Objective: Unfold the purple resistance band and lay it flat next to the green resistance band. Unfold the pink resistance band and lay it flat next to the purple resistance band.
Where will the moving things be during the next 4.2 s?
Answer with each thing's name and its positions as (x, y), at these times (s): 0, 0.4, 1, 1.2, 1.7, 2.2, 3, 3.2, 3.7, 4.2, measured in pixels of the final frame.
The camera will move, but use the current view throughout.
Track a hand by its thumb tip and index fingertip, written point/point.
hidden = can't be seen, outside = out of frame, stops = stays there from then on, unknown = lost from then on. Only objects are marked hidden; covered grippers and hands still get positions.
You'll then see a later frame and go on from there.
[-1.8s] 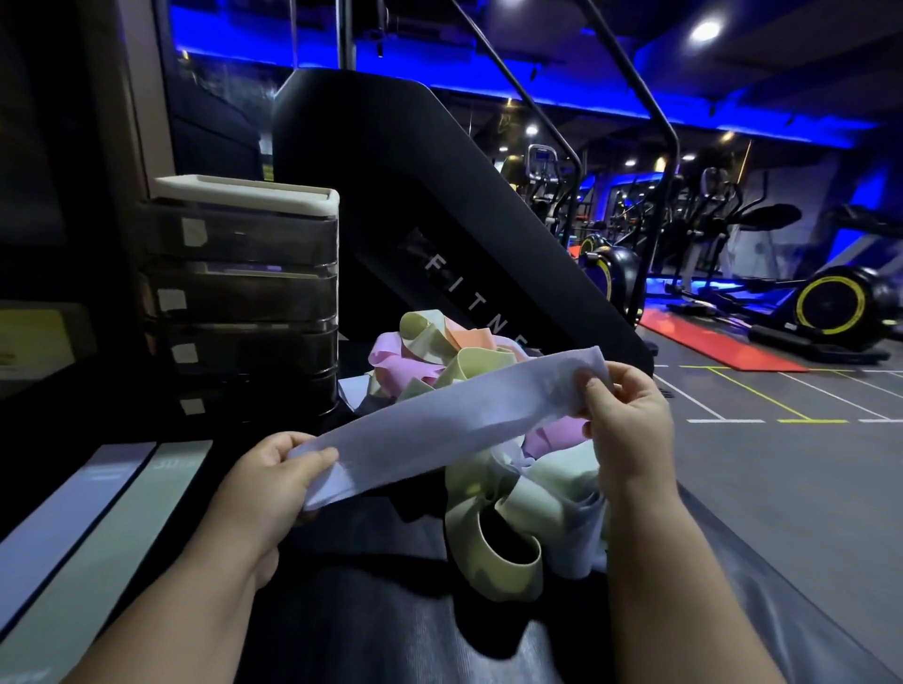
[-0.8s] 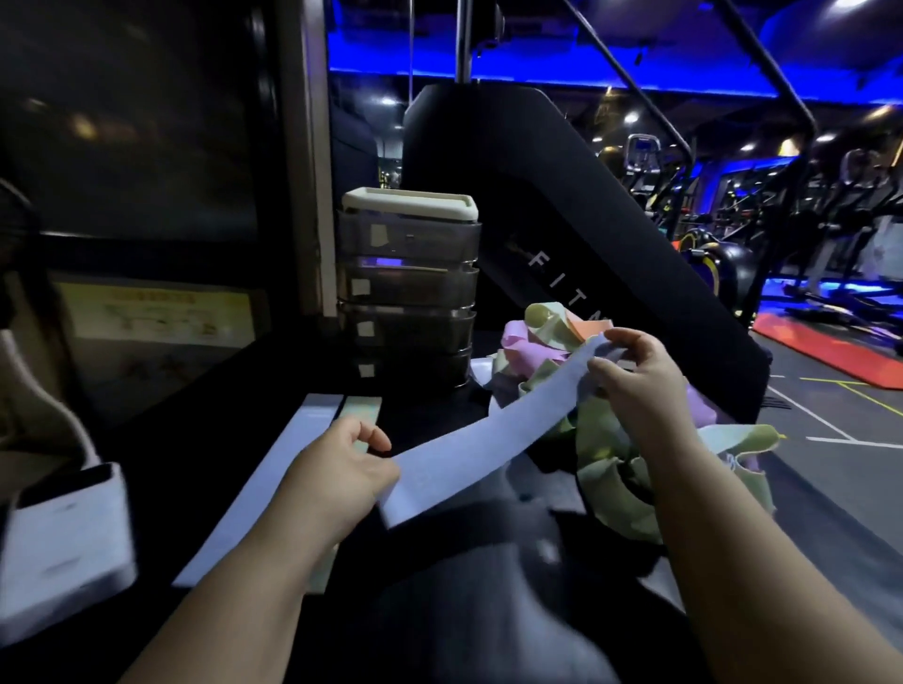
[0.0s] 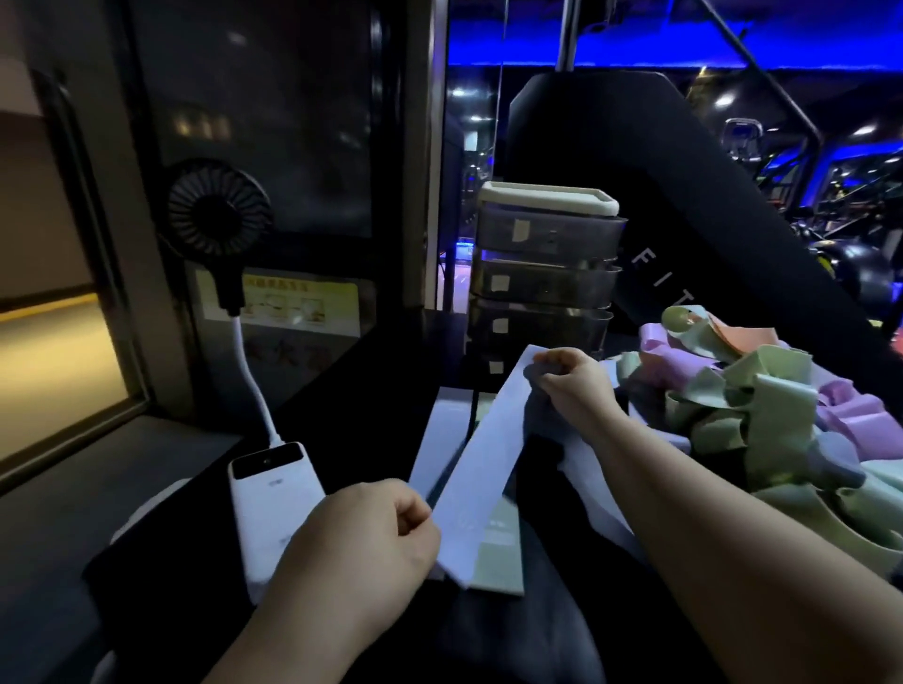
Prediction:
lavender resistance band: (490, 458) (443, 457) hidden hidden hidden hidden (441, 476) stops
green resistance band: (825, 522) (825, 522) (825, 522) (825, 522) (825, 522) (825, 522) (825, 522) (825, 522) (825, 522) (777, 490)
left hand: (438, 512)/(434, 531) (412, 494)/(392, 493) unknown
right hand: (533, 374)/(532, 359) (474, 371)/(477, 359) unknown

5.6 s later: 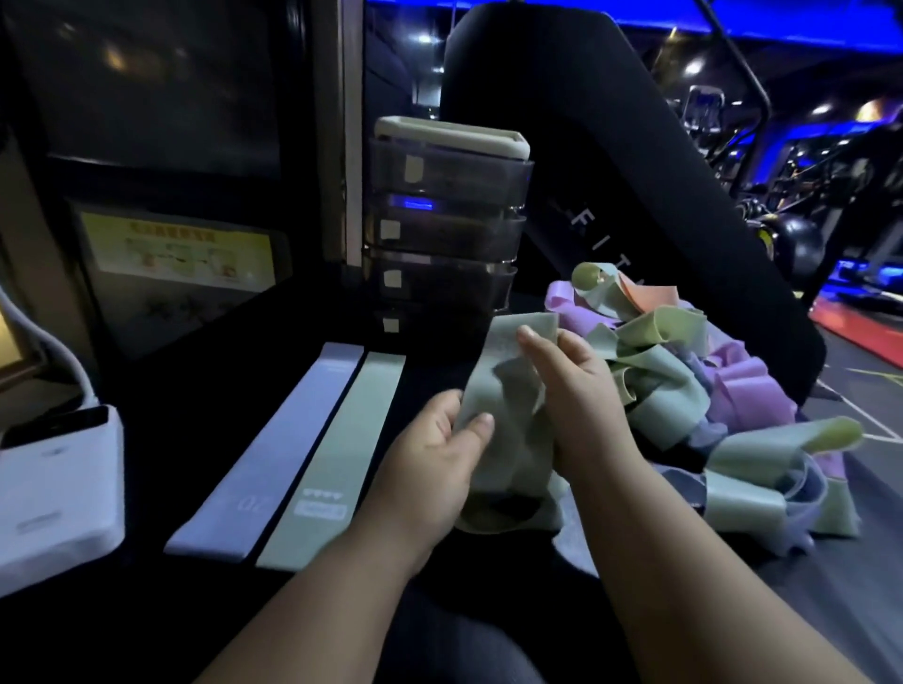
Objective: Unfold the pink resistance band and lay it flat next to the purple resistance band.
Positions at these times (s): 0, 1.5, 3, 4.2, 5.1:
green resistance band: (508, 416) (557, 374) (563, 398) (526, 443) (358, 432)
left hand: (486, 412)/(510, 408) (472, 427)/(500, 409) (466, 489)/(499, 446) (442, 496)/(430, 449) (287, 493)/(241, 486)
right hand: (516, 330)/(517, 349) (607, 315)/(606, 309) (638, 336)/(637, 336) (612, 355)/(608, 350) (427, 336)/(441, 329)

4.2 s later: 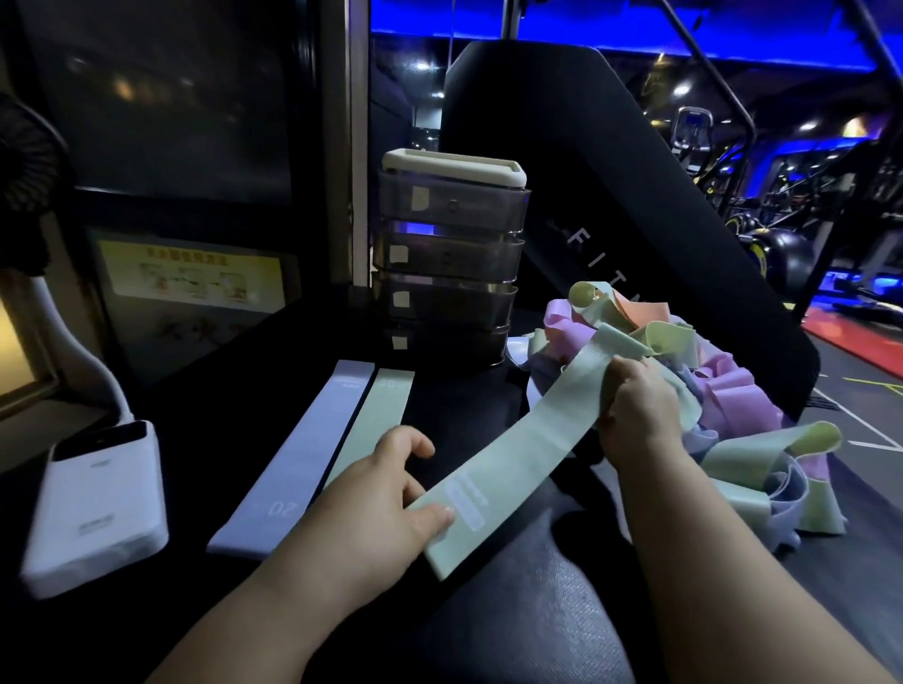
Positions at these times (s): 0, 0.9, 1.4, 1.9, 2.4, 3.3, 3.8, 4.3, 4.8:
green resistance band: (529, 448) (375, 441) (362, 446) (360, 457) (363, 459) stops
green resistance band: (748, 463) (748, 463) (748, 463) (748, 463) (748, 463) (748, 463) (748, 463) (734, 485) (701, 475)
lavender resistance band: (785, 501) (785, 501) (785, 501) (785, 501) (785, 501) (785, 501) (785, 501) (785, 501) (763, 518)
left hand: (454, 497)/(442, 454) (316, 495)/(276, 489) (319, 481)/(270, 493) (319, 485)/(286, 490) (318, 497)/(297, 492) (434, 463)/(424, 459) (707, 480)/(677, 459) (768, 510)/(707, 497) (681, 433)/(666, 453)
right hand: (607, 367)/(603, 362) (434, 352)/(447, 346) (403, 361)/(399, 353) (397, 386)/(390, 371) (394, 381)/(393, 369) (503, 403)/(500, 368) (766, 426)/(758, 423) (743, 453)/(757, 461) (754, 436)/(738, 441)

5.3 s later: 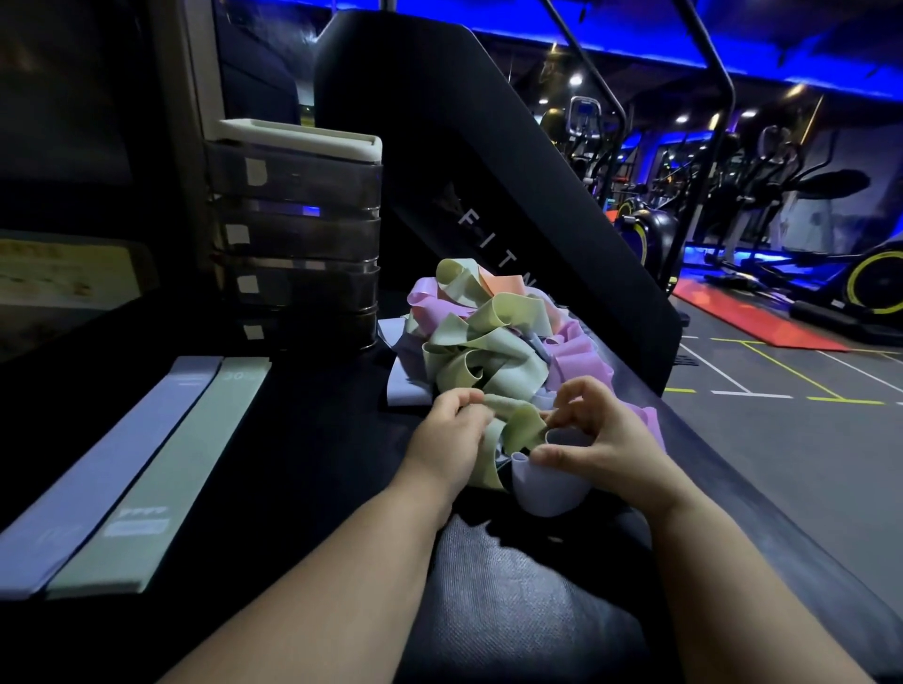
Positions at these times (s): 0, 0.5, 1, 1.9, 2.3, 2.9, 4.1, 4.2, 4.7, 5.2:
green resistance band: (504, 430) (500, 430) (485, 423) (525, 430) (522, 430) (474, 419) (224, 380) (251, 369) (305, 396) (293, 408)
lavender resistance band: (550, 479) (545, 492) (526, 480) (625, 407) (617, 393) (535, 415) stops
left hand: (494, 408)/(494, 396) (490, 412)/(468, 382) (482, 400)/(478, 417) (474, 389)/(469, 388) (476, 420)/(487, 379) (494, 379)/(482, 381) (270, 365)/(278, 359) (296, 392)/(294, 380) (254, 472)/(227, 473) (218, 461)/(205, 465)
right hand: (533, 464)/(554, 411) (523, 467)/(536, 431) (503, 467)/(502, 438) (634, 376)/(654, 378) (591, 379)/(599, 384) (482, 407)/(487, 385) (267, 299)/(280, 309) (310, 298)/(309, 311) (439, 290)/(421, 285) (442, 309)/(431, 311)

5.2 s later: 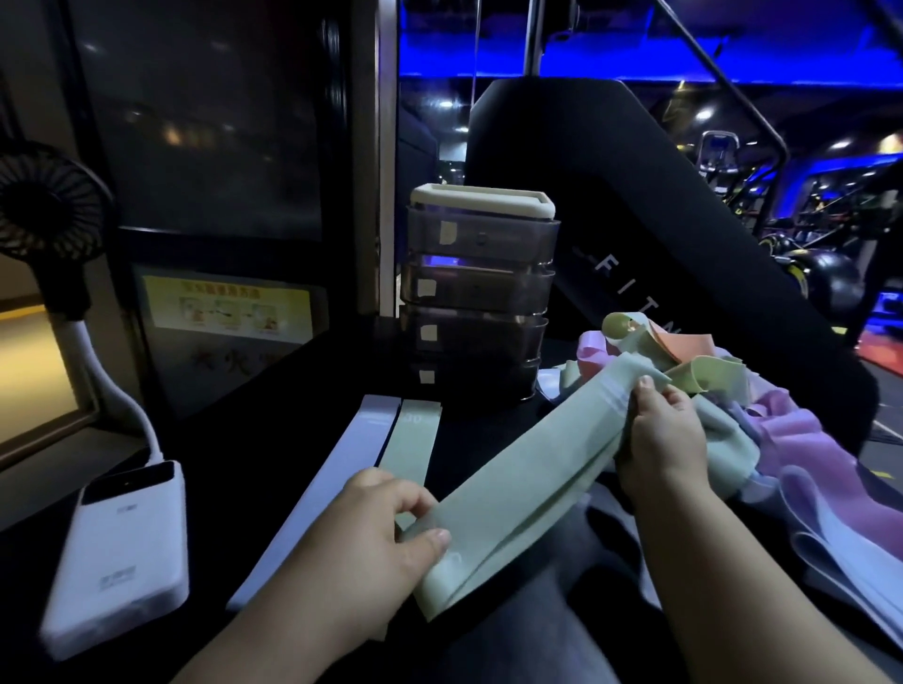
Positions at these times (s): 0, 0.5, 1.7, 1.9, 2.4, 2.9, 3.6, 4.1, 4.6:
green resistance band: (529, 477) (513, 505) (482, 512) (467, 514) (411, 490) (395, 500) (393, 512) stops
left hand: (449, 519)/(440, 523) (438, 566)/(406, 580) (382, 564)/(375, 566) (360, 564)/(352, 549) (346, 569)/(320, 577) (350, 548)/(335, 541) (333, 557)/(330, 535) (331, 550)/(330, 535) (328, 558)/(326, 539)
right hand: (641, 373)/(625, 374) (621, 387)/(607, 394) (580, 441)/(578, 425) (565, 429)/(565, 416) (479, 387)/(468, 376) (433, 412)/(426, 382) (429, 422)/(413, 393) (430, 423)/(417, 395) (426, 415)/(419, 395)

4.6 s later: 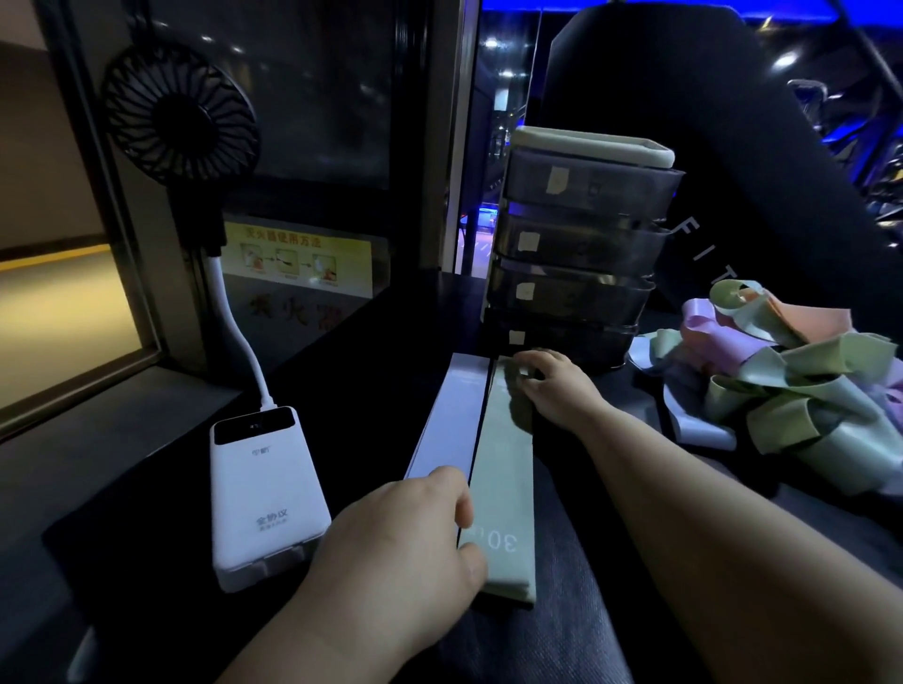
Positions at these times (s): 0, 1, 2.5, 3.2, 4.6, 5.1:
green resistance band: (504, 472) (532, 518) stops
lavender resistance band: outside outside outside (685, 380) (542, 404) (555, 431)
left hand: (476, 518)/(472, 498) (761, 505)/(730, 499) outside (637, 333)/(646, 349) (543, 433)/(525, 358) (524, 421)/(574, 357)
right hand: (521, 376)/(510, 356) (775, 437)/(766, 413) outside (718, 378)/(718, 415) (576, 419)/(566, 429) (575, 413)/(572, 382)

